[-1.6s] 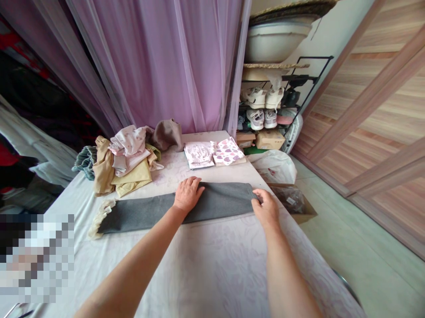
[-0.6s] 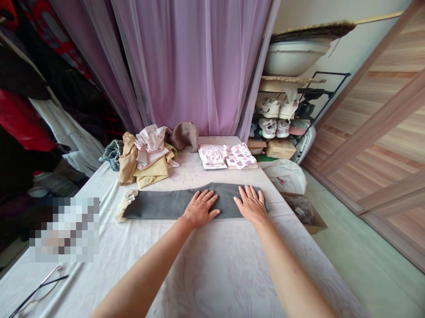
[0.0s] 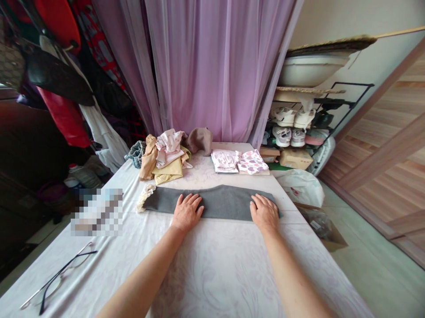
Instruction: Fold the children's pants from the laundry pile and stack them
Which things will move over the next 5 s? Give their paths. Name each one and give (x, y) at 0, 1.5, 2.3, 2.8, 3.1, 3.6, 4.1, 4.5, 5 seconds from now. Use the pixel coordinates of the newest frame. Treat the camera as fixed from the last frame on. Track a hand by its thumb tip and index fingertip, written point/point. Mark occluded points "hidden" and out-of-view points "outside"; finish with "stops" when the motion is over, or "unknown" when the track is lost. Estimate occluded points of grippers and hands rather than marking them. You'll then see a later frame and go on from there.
gray children's pants with cream lace cuffs: (211, 201) (212, 202) (214, 199) (216, 210) (214, 210) (212, 208) (212, 209) (212, 206) (213, 204)
left hand: (203, 206)/(203, 199) (165, 213)/(166, 205) (151, 203)/(157, 200) (150, 192)/(155, 190) (155, 196)/(157, 191) (155, 192)/(156, 192) (163, 190)/(162, 189) (198, 223)/(202, 214) (214, 220)/(218, 217)
right hand: (253, 202)/(251, 197) (270, 224)/(260, 214) (278, 209)/(271, 205) (275, 194)/(274, 185) (268, 197)/(271, 193) (271, 199)/(274, 196) (270, 200)/(270, 194) (232, 224)/(230, 223) (233, 218)/(232, 225)

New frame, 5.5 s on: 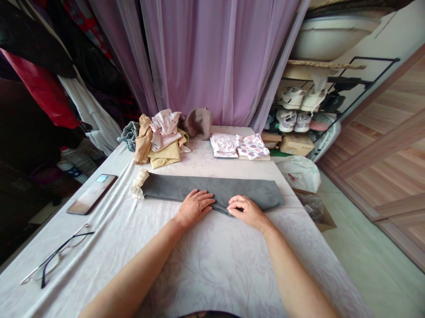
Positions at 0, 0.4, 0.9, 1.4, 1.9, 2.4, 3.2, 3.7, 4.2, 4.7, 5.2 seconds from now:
left hand: (211, 207)/(216, 202) (194, 201)/(197, 195) (162, 192)/(171, 187) (151, 191)/(162, 187) (145, 194)/(160, 187) (177, 195)/(181, 188) (201, 197)/(199, 183) (199, 196)/(198, 182) (183, 188)/(180, 178) (225, 202)/(231, 197) (225, 202)/(231, 200)
right hand: (229, 209)/(227, 212) (229, 208)/(228, 210) (228, 207)/(223, 206) (228, 207)/(223, 206) (227, 208)/(223, 206) (226, 198)/(221, 199) (263, 189)/(264, 182) (265, 180)/(268, 179) (266, 178)/(268, 171) (275, 182)/(277, 181) (273, 186)/(275, 179)

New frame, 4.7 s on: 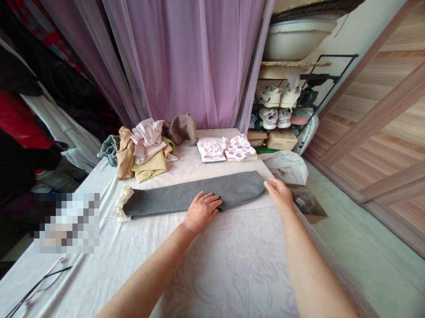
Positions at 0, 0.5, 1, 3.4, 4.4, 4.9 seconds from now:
left hand: (217, 210)/(222, 203) (217, 209)/(223, 206) (231, 208)/(231, 196) (211, 213)/(216, 202) (143, 216)/(148, 210) (118, 204)/(122, 207)
right hand: (264, 182)/(267, 180) (263, 186)/(264, 179) (238, 190)/(235, 181) (228, 206)/(221, 198) (212, 207)/(210, 207) (212, 207)/(210, 206)

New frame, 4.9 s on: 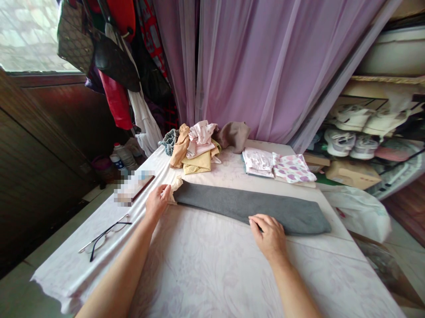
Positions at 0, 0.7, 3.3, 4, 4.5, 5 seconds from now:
left hand: (170, 186)/(170, 189) (177, 192)/(171, 200) (177, 184)/(176, 183) (171, 175)/(173, 178) (176, 185)/(170, 192) (175, 185)/(167, 192)
right hand: (252, 220)/(249, 218) (252, 220)/(249, 219) (299, 206)/(305, 211) (306, 208)/(311, 208) (306, 205)/(311, 209) (302, 209)/(313, 204)

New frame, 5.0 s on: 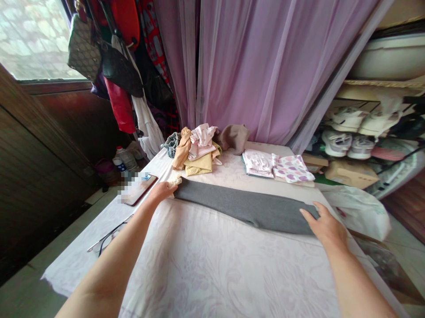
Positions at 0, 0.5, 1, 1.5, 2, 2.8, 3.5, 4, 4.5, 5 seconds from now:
gray children's pants with cream lace cuffs: (242, 206) (241, 204) (239, 205) (238, 204) (240, 202) (237, 204) (239, 201) (239, 214) stops
left hand: (178, 186)/(170, 193) (178, 186)/(170, 188) (178, 186)/(171, 186) (179, 186)/(172, 189) (182, 178)/(178, 179) (210, 207)/(213, 201) (180, 190)/(185, 186) (184, 183)/(185, 184) (187, 186)/(187, 187) (187, 184)/(188, 186)
right hand: (301, 208)/(312, 203) (258, 215)/(255, 215) (254, 226)/(249, 223) (247, 215)/(243, 204) (228, 224)/(225, 209) (286, 232)/(271, 218) (309, 222)/(302, 215) (291, 209)/(290, 208) (294, 212)/(293, 210) (293, 208)/(295, 208)

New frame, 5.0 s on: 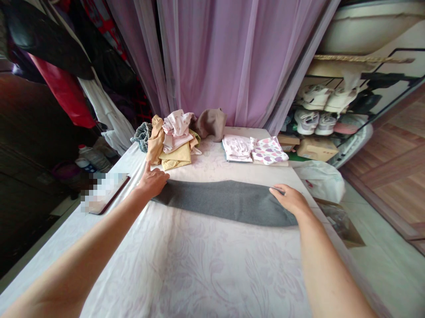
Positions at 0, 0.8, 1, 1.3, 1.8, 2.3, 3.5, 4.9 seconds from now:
gray children's pants with cream lace cuffs: (222, 201) (220, 195) (217, 195) stops
left hand: (164, 181)/(165, 183) (171, 185)/(176, 180) (181, 199)/(183, 187) (183, 199)/(185, 186) (186, 205)/(187, 190) (182, 206)/(183, 205) (178, 197)/(177, 182) (177, 196)/(176, 182)
right hand: (269, 190)/(271, 189) (269, 183)/(277, 183) (273, 185)/(282, 183) (272, 185)/(283, 180) (214, 207)/(212, 203) (218, 207)/(215, 209) (231, 191)/(234, 181) (275, 195)/(270, 192)

